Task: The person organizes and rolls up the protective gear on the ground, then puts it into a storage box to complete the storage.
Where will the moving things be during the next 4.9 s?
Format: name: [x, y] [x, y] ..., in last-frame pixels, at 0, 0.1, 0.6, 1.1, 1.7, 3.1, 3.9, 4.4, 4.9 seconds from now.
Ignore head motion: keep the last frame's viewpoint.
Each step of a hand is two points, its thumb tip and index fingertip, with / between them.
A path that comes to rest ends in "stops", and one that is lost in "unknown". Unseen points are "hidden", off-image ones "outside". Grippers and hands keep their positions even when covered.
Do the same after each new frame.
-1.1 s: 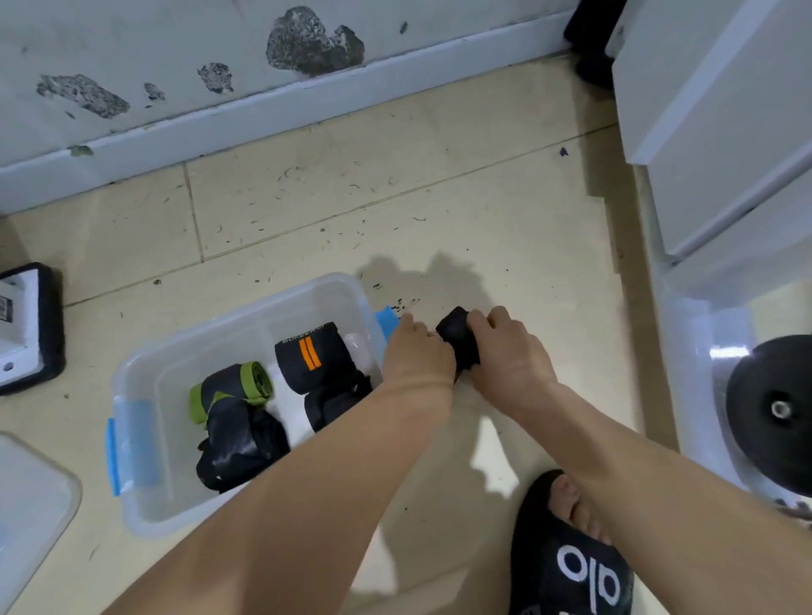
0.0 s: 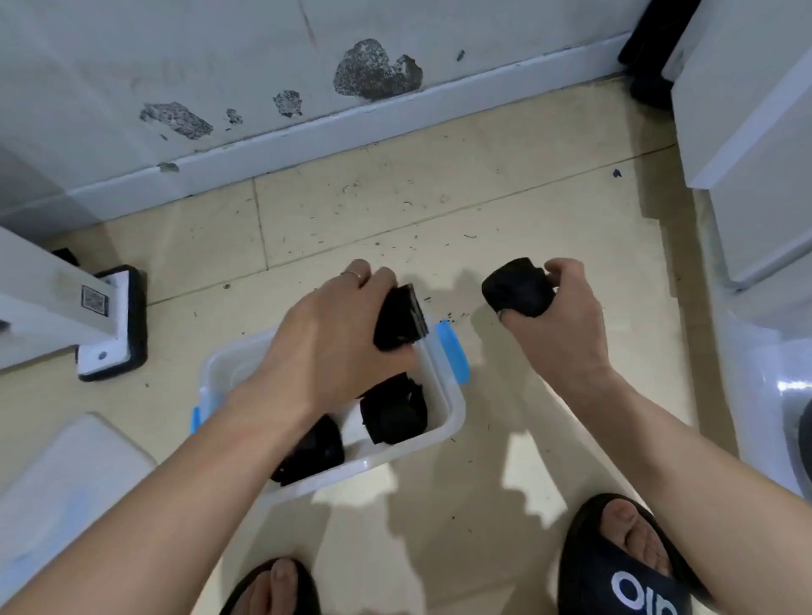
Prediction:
black rolled wrap with pale edge: [397, 317] [315, 328] [301, 399] [305, 397] [318, 401] [273, 410] [273, 410] [273, 410] hidden
plain black rolled wrap: [518, 288] [481, 250] [356, 397] [349, 396] [345, 402] [386, 382] [386, 382] [386, 382] hidden
translucent lid with blue handle: [66, 503] [66, 503] [66, 503] [66, 503] [66, 503] outside outside outside [259, 374]
left hand: [410, 345]/[388, 310] [335, 356]/[310, 317] [301, 409]/[297, 370] [310, 406]/[299, 371] [326, 404]/[321, 375] [114, 538]/[112, 526] outside [36, 299]/[4, 290] [200, 397]/[179, 438]
right hand: [509, 309]/[543, 265] [470, 276]/[499, 233] [382, 407]/[362, 371] [380, 404]/[353, 368] [362, 424]/[340, 383] [156, 495]/[157, 455] [118, 298]/[136, 311] [284, 210]/[276, 231] [421, 328]/[426, 335]

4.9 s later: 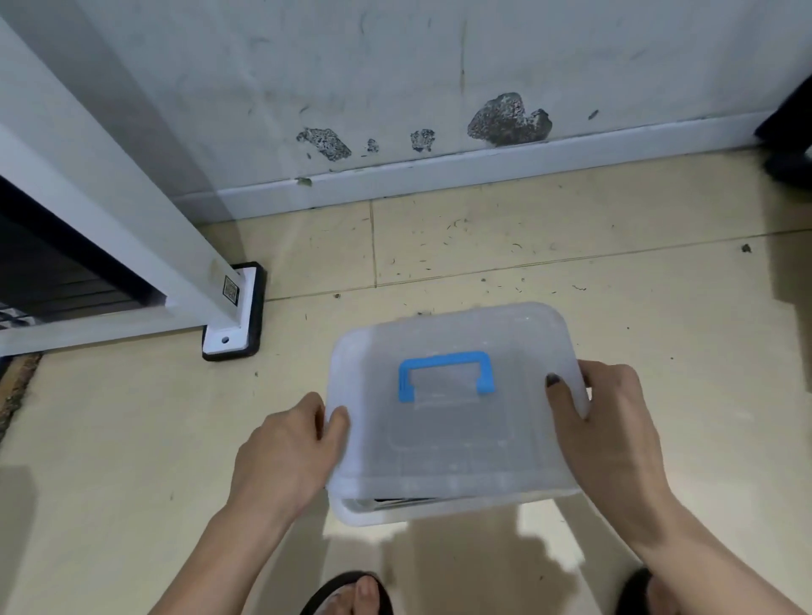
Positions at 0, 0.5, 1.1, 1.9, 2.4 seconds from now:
translucent lid with blue handle: [454, 403] [445, 428] [445, 424] [443, 425] [446, 359]
clear storage box with blue latches: [450, 503] [450, 503] [446, 433] [444, 434] [447, 369]
left hand: [337, 402]/[313, 436] [333, 429]/[311, 456] [342, 433]/[330, 449] [336, 429]/[323, 444] [343, 365]/[334, 377]
right hand: [560, 379]/[561, 386] [560, 406]/[571, 430] [561, 391]/[570, 419] [550, 408]/[554, 372] [558, 327]/[551, 345]

